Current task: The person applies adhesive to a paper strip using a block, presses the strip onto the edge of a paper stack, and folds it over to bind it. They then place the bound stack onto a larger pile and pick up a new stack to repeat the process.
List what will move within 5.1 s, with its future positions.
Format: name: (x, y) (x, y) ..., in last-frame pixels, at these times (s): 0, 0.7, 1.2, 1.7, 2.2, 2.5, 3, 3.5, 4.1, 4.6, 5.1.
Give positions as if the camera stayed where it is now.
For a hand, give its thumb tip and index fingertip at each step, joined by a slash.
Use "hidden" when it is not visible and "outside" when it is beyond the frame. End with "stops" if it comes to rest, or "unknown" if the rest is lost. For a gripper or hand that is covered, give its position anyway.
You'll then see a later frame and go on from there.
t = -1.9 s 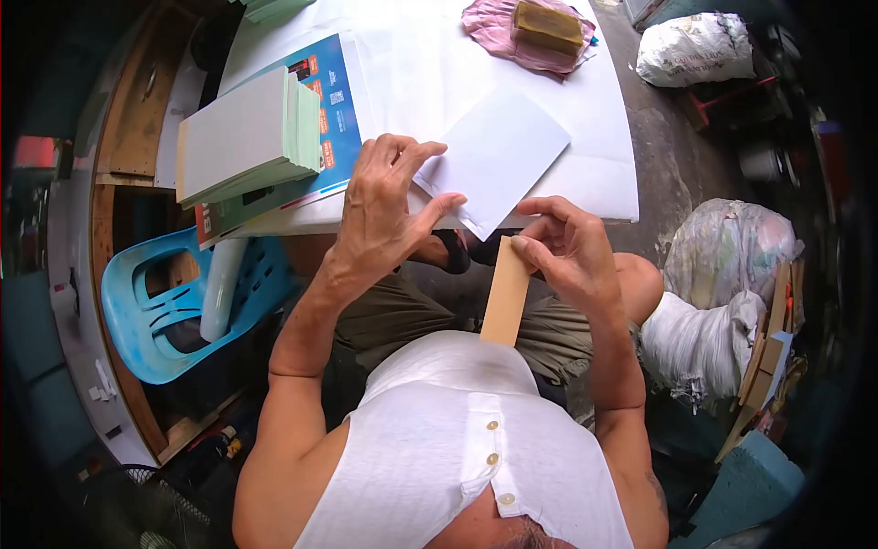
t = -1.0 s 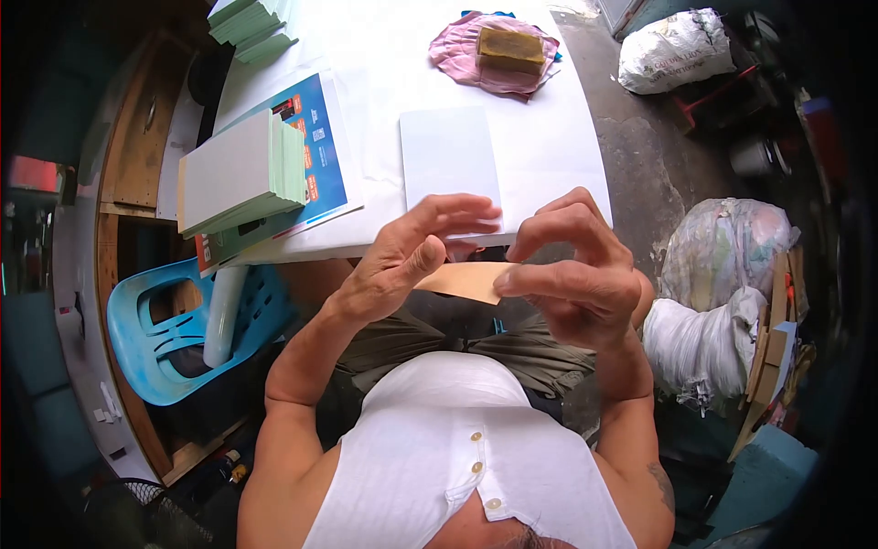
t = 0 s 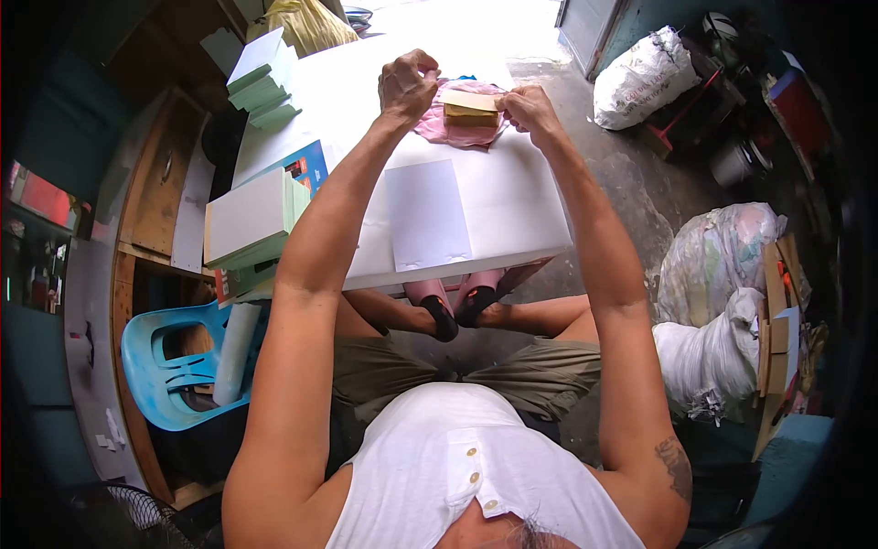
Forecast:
brown paper strip: (471, 100) (477, 98) (505, 116) (531, 102) (471, 81) (480, 103) (483, 103) (506, 116) (529, 174) (449, 304) (443, 289)
left hand: (442, 73)/(438, 65) (509, 156)/(501, 93) (506, 142)/(490, 81) (525, 119)/(515, 100) (472, 65)/(454, 62) (492, 116)/(471, 59) (503, 142)/(498, 81) (504, 141)/(496, 79) (432, 72)/(429, 67) (396, 280)/(396, 274) (399, 284)/(402, 289)
right hand: (503, 106)/(502, 114) (505, 105)/(504, 117) (534, 121)/(531, 129) (545, 108)/(555, 93) (501, 100)/(501, 104) (505, 109)/(507, 121) (505, 109)/(508, 121) (533, 125)/(535, 133) (569, 191)/(570, 188) (488, 293)/(492, 292) (484, 282)/(490, 282)

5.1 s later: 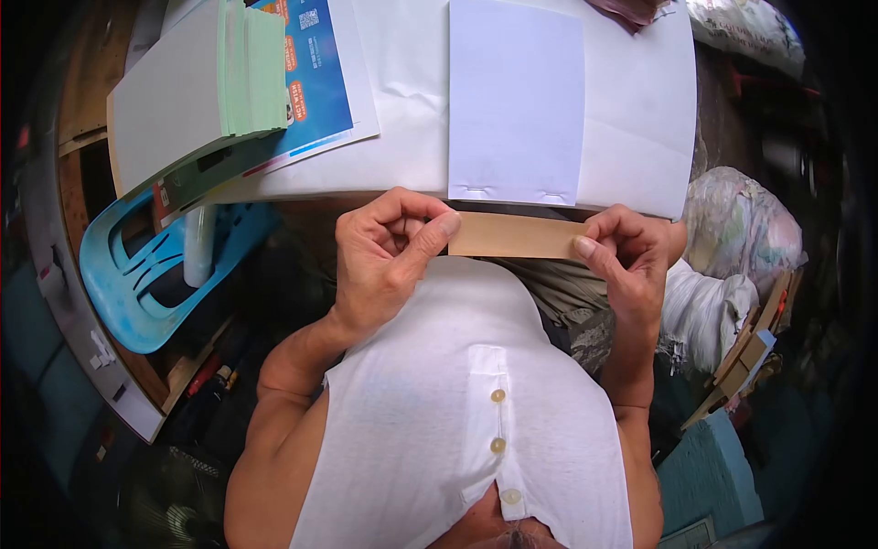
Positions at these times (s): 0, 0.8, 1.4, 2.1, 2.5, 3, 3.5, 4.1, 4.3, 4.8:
brown paper strip: (517, 236) (509, 220) (511, 214) stops
left hand: (451, 219)/(451, 219) (451, 207)/(449, 215) (450, 202)/(444, 214) (446, 201)/(442, 215) (446, 202)/(440, 215) (453, 201)/(445, 216) (455, 199)/(448, 216) (455, 198)/(446, 217) (454, 196)/(445, 216) (424, 192)/(406, 196)
right hand: (576, 239)/(582, 240) (569, 215)/(571, 224) (568, 206)/(571, 222) (565, 203)/(566, 221) (564, 202)/(567, 222) (569, 201)/(574, 223) (571, 202)/(577, 224) (569, 201)/(576, 223) (568, 199)/(577, 224) (592, 198)/(608, 221)

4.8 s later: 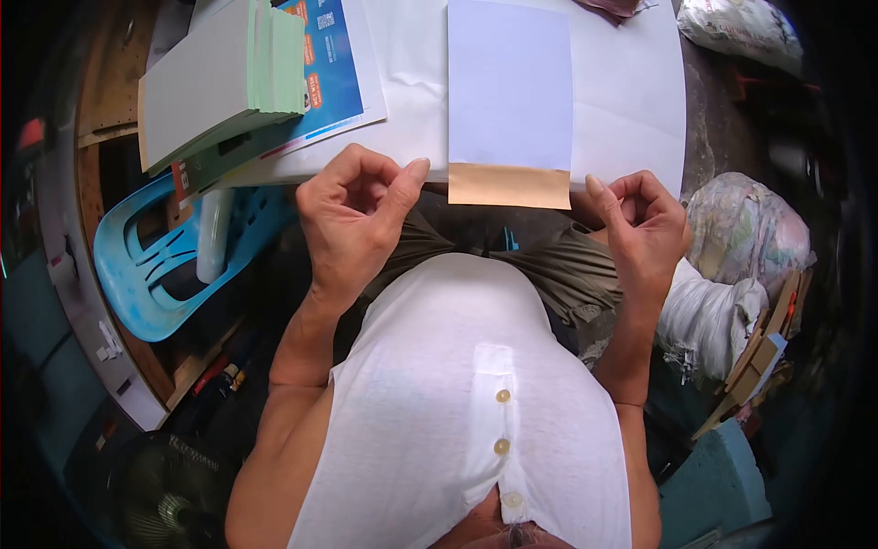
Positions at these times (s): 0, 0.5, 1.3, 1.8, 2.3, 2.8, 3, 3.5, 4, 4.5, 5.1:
white paper pad with grey backing: (510, 86) (510, 86) (511, 90) (518, 97) (557, 259) (714, 28) (543, 80) (528, 91) (530, 87) (529, 80) (529, 79)
brown paper strip: (509, 187) (503, 187) (509, 173) (521, 180) (634, 274) (784, 76) (540, 154) (527, 193) (525, 187) (522, 180) (519, 173)
left hand: (426, 169)/(410, 174) (505, 181)/(528, 71) (473, 181)/(519, 60) (518, 72)/outside (614, 243)/(706, 224) unknown
right hand: (587, 179)/(605, 202) (525, 169)/(570, 156) (555, 173)/(584, 140) (523, 241)/(543, 208) (599, 273)/(672, 231) unknown

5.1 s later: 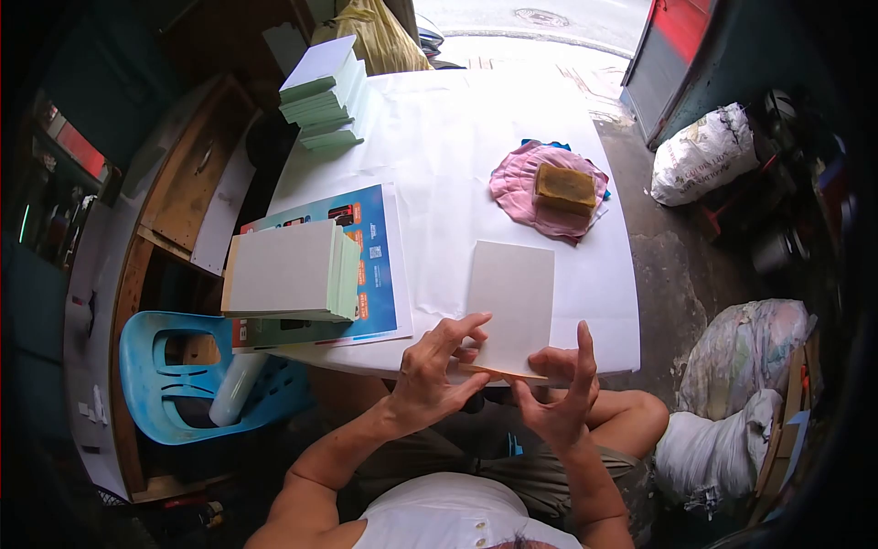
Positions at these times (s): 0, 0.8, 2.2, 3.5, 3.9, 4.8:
left hand: (487, 375)/(488, 313) (467, 369)/(472, 356) (462, 357)/(461, 350) (491, 362)/(492, 354) (488, 361)/(488, 356) (505, 393)/(518, 380)
right hand: (518, 377)/(581, 326) (550, 379)/(554, 374) (550, 358)/(551, 353) (519, 363)/(524, 358) (523, 360)/(525, 357) (542, 359)/(555, 329)

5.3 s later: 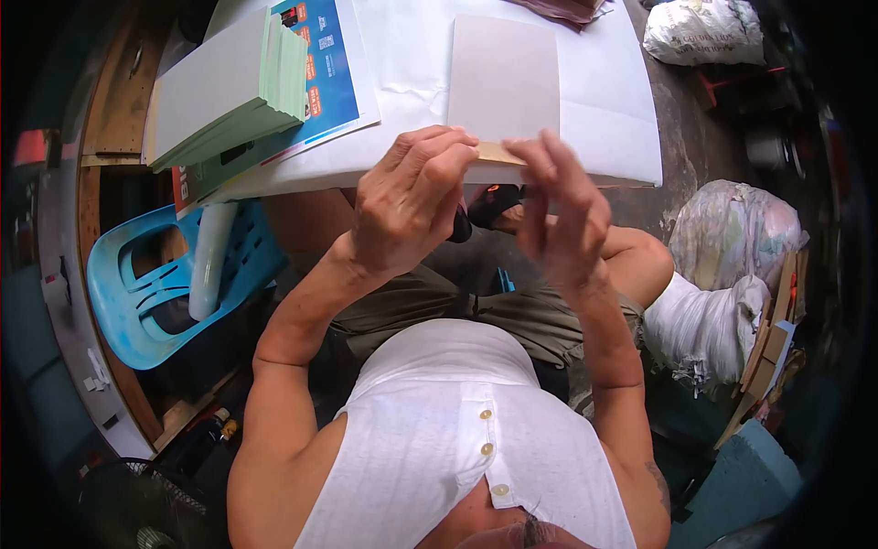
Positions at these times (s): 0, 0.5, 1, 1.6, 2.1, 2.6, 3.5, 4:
white paper pad with grey backing: (503, 85) (502, 87) (507, 85) (505, 83) (490, 90) (514, 119) (190, 94) (176, 99)
brown paper strip: (497, 152) (514, 153) (514, 148) (498, 158) (483, 167) (490, 97) (143, 133) (138, 132)
left hand: (448, 160)/(466, 141) (490, 172)/(501, 157) (512, 181)/(521, 170) (464, 174)/(486, 147) (469, 180)/(460, 135) (449, 110)/(441, 49) (182, 168)/(167, 135) (160, 172)/(149, 154)
right hand: (529, 168)/(541, 135) (580, 178)/(602, 156) (555, 173)/(584, 163) (522, 180)/(528, 157) (554, 169)/(548, 150) (532, 126)/(550, 79) (264, 93)/(273, 9) (263, 102)/(246, 47)

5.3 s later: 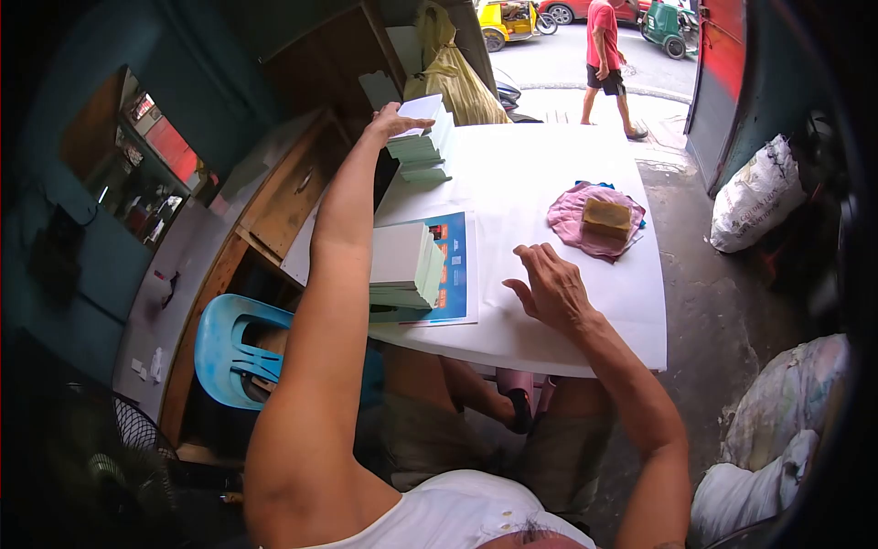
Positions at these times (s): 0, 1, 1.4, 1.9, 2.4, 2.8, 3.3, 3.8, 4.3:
white paper pad with green sheets: (417, 114) (573, 303) (582, 329) (568, 325) (562, 317) (551, 296) (559, 308) (537, 328) (532, 312)
brown paper strip: hidden hidden hidden hidden hidden hidden (521, 350) (535, 407) (543, 368)
left hand: (433, 130)/(397, 106) (528, 339)/(578, 277) (574, 358)/(587, 328) (574, 334)/(576, 305) (568, 310)/(575, 296) (550, 287)/(555, 278) (556, 286)/(558, 270) (513, 335)/(509, 304) (519, 362)/(517, 316)
right hand: (511, 282)/(521, 256) (601, 314)/(628, 267) (611, 345)/(641, 309) (584, 353)/(600, 327) (550, 359)/(552, 335) (545, 339)/(541, 326) (544, 360)/(534, 347) (553, 370)/(559, 354) (582, 365)/(576, 350)

